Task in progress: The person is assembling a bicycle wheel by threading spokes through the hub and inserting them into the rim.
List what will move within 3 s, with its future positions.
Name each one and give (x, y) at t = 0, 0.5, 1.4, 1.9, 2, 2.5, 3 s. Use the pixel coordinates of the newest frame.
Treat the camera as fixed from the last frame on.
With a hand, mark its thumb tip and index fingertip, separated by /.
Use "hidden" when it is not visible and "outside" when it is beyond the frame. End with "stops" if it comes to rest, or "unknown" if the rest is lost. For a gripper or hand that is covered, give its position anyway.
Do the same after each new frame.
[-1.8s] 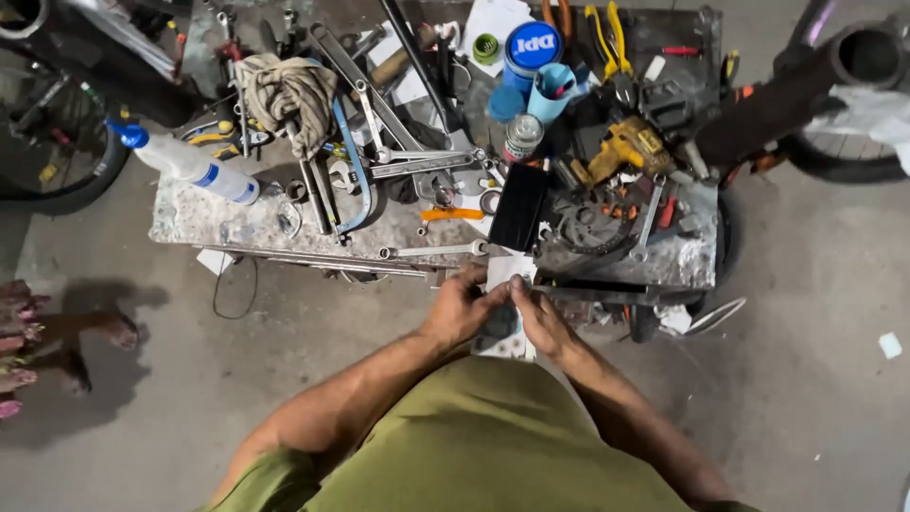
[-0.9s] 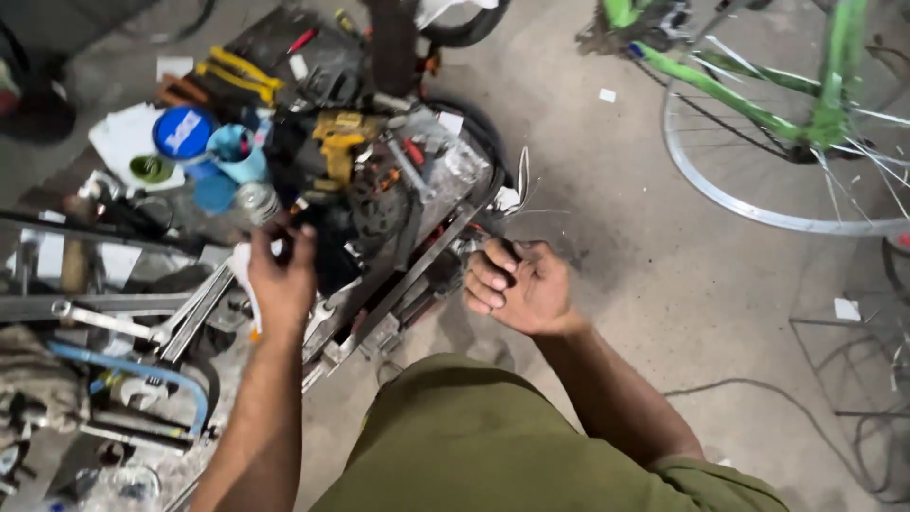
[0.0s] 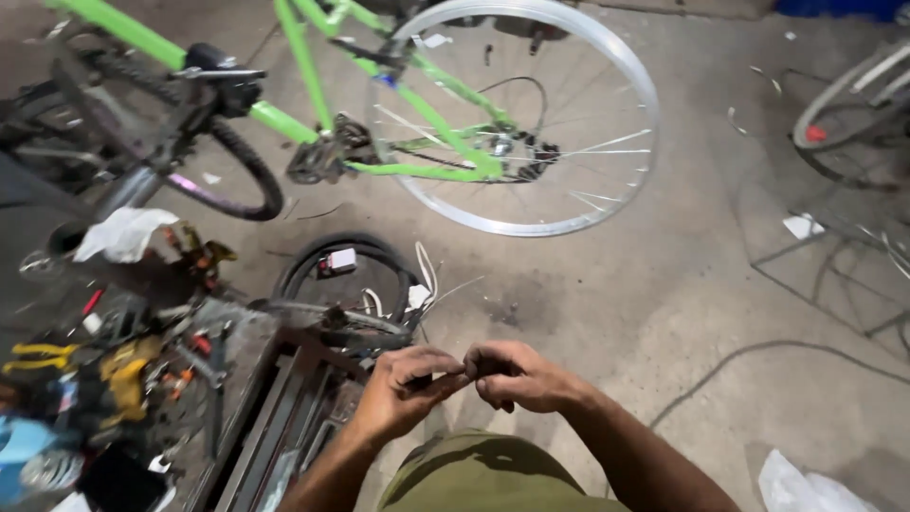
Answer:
silver spoked bicycle wheel: (512, 125) (512, 125) (512, 125) (512, 125) (512, 125) (516, 138) (468, 211)
small metal spoke wrench: (466, 373) (474, 218) (443, 189) (434, 209) (439, 203) (494, 254) (527, 285)
left hand: (467, 380)/(465, 372) (470, 222)/(473, 210) (458, 188)/(438, 186) (438, 211)/(431, 203) (442, 212)/(435, 206) (522, 254)/(540, 271) (541, 275)/(533, 283)
right hand: (480, 387)/(474, 382) (478, 225)/(482, 235) (470, 180)/(452, 194) (457, 225)/(432, 213) (474, 222)/(448, 192) (641, 15)/(587, 0) (586, 153)/(590, 190)

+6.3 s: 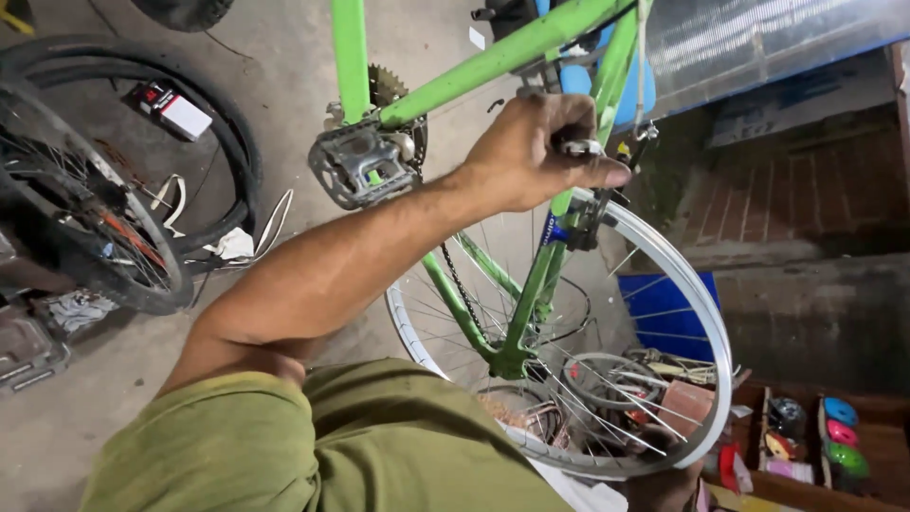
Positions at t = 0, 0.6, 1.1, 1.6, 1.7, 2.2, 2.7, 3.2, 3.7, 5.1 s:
silver spoked bicycle wheel: hidden (544, 331) (532, 334) (520, 337) (521, 339) (537, 349) (559, 368) (545, 358) (480, 344) (460, 344)
small metal spoke wrench: (579, 148) (557, 178) (577, 197) (534, 231) (513, 259) (279, 330) (434, 412) hidden hidden hidden
left hand: (618, 182)/(572, 160) (604, 196)/(548, 191) (599, 188)/(593, 181) (594, 227)/(506, 179) (573, 247)/(494, 215) (330, 301)/(303, 296) (466, 382)/(438, 384) (502, 279)/(498, 283) (451, 284)/(445, 283) (443, 288)/(447, 298)

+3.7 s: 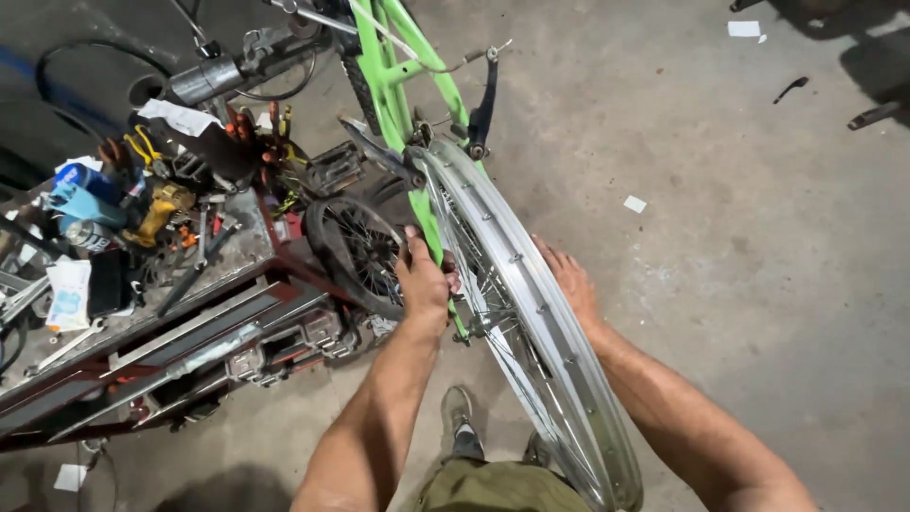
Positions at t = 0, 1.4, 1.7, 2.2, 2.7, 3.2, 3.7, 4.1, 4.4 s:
silver spoked bicycle wheel: (523, 324) (505, 323) (514, 329) (510, 348) (482, 330) (476, 346) (516, 351) (504, 345) (501, 338)
left hand: (406, 237)/(427, 244) (419, 247)/(442, 261) (422, 247)/(447, 267) (421, 247)/(441, 260) (425, 248)/(446, 258) (429, 266)/(441, 267) (413, 335)/(428, 339) (468, 356)/(459, 359) (481, 357)/(468, 356)
right hand: (536, 277)/(535, 239) (601, 395)/(587, 429) (618, 404)/(590, 418) (575, 490)/(550, 427) (559, 452)/(554, 393) (521, 432)/(538, 367) (542, 437)/(557, 345) (528, 436)/(556, 323) (534, 442)/(550, 315)

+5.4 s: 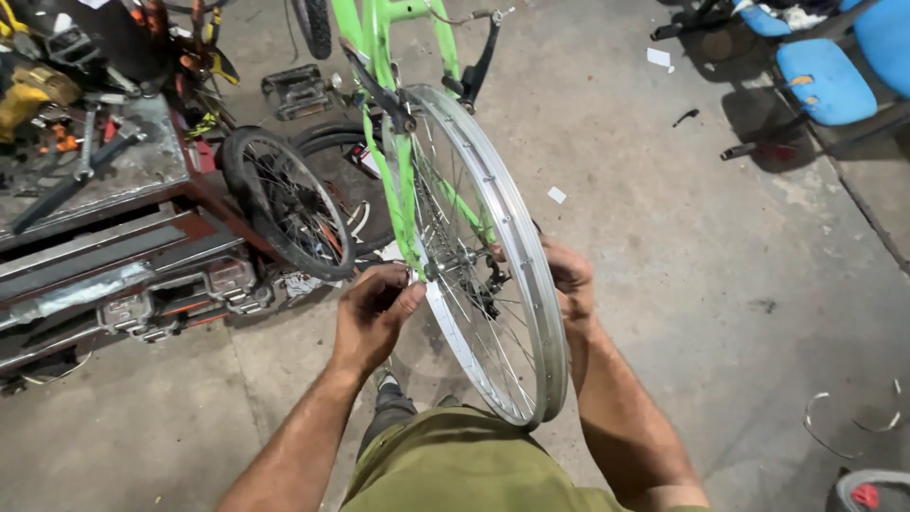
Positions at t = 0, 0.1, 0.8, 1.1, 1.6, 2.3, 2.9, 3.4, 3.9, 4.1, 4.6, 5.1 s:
silver spoked bicycle wheel: (481, 259) (480, 260) (478, 257) (451, 256) (443, 248) (438, 252) (454, 249) (445, 251) (444, 250) (454, 249) (458, 254) (420, 210)
small metal spoke wrench: (411, 277) (410, 281) (394, 284) (407, 276) (413, 288) (409, 282) (422, 286) (420, 288) (417, 293) (420, 292) (431, 291) (389, 259)
left hand: (424, 289)/(410, 290) (423, 293)/(409, 293) (405, 301)/(392, 299) (419, 285)/(405, 284) (419, 298)/(407, 296) (413, 295)/(403, 292) (430, 296)/(421, 293) (430, 301)/(419, 297) (426, 304)/(416, 301) (427, 304)/(417, 301) (436, 305)/(427, 296) (388, 273)/(378, 266)
right hand: (514, 275)/(503, 262) (511, 274)/(515, 266) (535, 277)/(526, 260) (543, 308)/(530, 239) (531, 306)/(535, 246) (516, 310)/(538, 231) (570, 331)/(566, 264) (520, 347)/(540, 258) (523, 353)/(549, 262) (531, 367)/(546, 279) (547, 385)/(559, 299) (456, 379)/(486, 310)

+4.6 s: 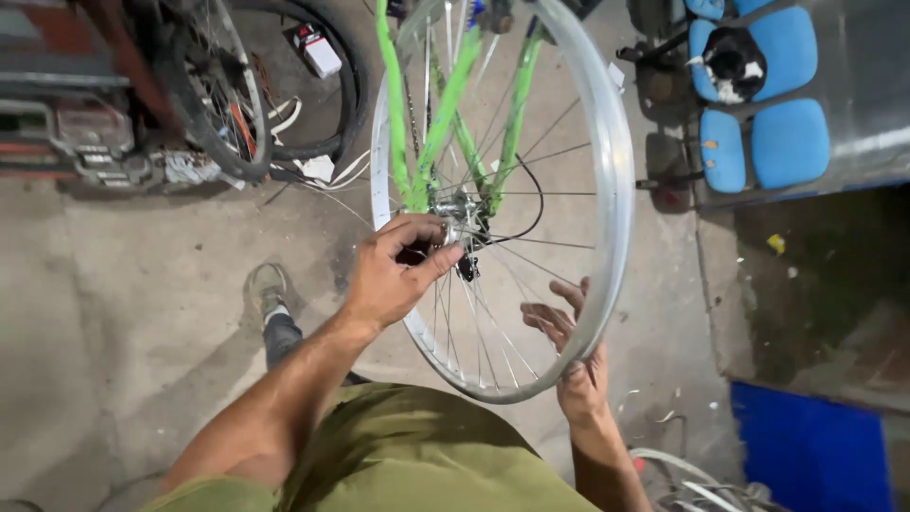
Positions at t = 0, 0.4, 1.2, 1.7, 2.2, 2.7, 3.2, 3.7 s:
silver spoked bicycle wheel: (495, 202) (442, 135) hidden hidden hidden hidden hidden hidden
small metal spoke wrench: (452, 235) (388, 179) (543, 346) (632, 441) outside hidden hidden hidden
left hand: (458, 253)/(441, 239) (382, 195)/(373, 184) unknown
right hand: (575, 370)/(584, 282) (434, 336)/(474, 269) (479, 458)/(477, 464) outside outside outside outside outside

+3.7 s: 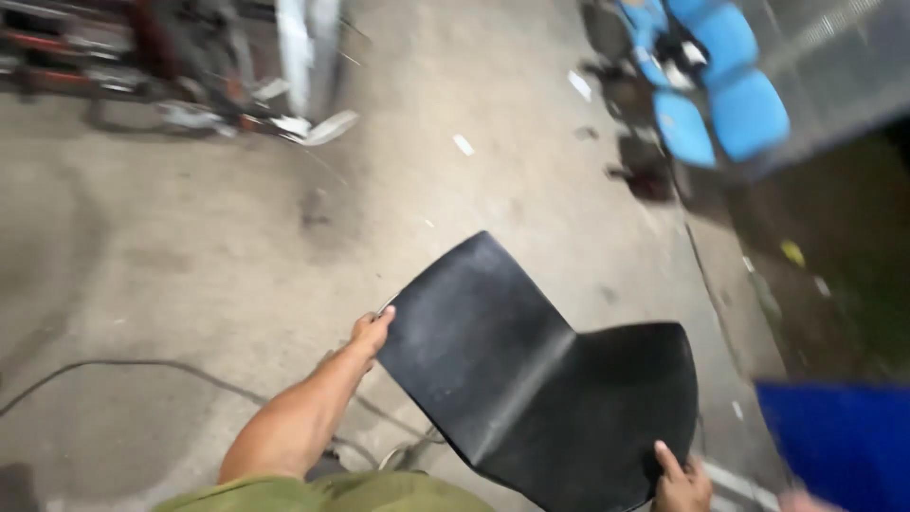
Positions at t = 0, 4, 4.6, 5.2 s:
silver spoked bicycle wheel: hidden (347, 9) outside outside
left hand: (392, 306)/(387, 319) (263, 131)/(261, 136) outside outside
right hand: (657, 442)/(663, 448) (432, 75)/(439, 89) outside outside

